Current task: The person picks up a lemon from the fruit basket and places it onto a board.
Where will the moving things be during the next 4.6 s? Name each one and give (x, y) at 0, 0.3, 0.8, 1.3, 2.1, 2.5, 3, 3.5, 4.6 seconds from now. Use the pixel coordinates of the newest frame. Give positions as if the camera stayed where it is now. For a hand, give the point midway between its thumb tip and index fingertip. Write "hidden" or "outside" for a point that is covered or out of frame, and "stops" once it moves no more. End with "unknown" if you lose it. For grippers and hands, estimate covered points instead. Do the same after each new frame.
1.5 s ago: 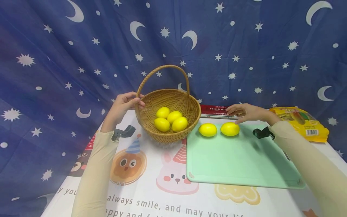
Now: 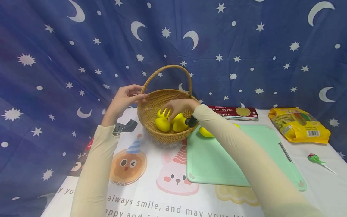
yellow lemon: (181, 125) (181, 125) (181, 125) (177, 127) (172, 130) (170, 130) (168, 129) (165, 129) (164, 129)
right hand: (164, 118) (167, 118) (173, 118) (173, 124) (171, 130) (170, 132) (167, 130) (163, 128) (162, 128)

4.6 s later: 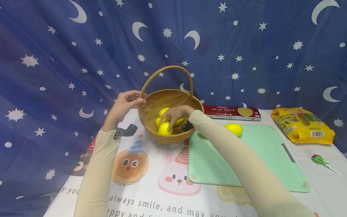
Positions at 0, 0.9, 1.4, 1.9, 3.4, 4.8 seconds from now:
yellow lemon: (165, 129) (161, 124) (159, 118) (164, 113) (202, 107) (242, 116)
right hand: (163, 128) (159, 121) (159, 115) (164, 110) (203, 105) (244, 114)

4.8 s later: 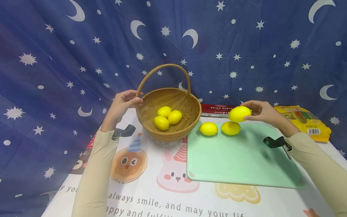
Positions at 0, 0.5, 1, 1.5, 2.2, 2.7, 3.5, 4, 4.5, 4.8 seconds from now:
yellow lemon: (240, 114) (250, 119) (254, 126) stops
right hand: (241, 112) (252, 117) (257, 123) (256, 126) (255, 128) stops

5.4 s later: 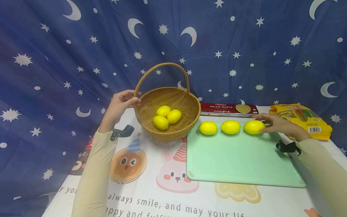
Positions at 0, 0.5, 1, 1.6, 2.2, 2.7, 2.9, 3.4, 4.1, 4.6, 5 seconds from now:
yellow lemon: (174, 116) (174, 116) (174, 116) (174, 116) (174, 116) (174, 116) (174, 116) (174, 116) (174, 122) (173, 127) (173, 128)
right hand: (255, 124) (258, 111) (241, 96) (201, 92) (176, 100) (167, 107) (166, 108) (168, 112) (172, 117) (173, 121) (173, 125)

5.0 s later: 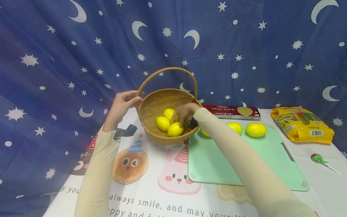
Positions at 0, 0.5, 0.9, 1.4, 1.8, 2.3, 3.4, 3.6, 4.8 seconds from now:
yellow lemon: (176, 129) (176, 130) (177, 129) (176, 128) (176, 129) (172, 126) (180, 113) (186, 114) (212, 144)
right hand: (175, 126) (176, 128) (176, 127) (174, 127) (175, 127) (172, 125) (181, 112) (187, 113) (212, 143)

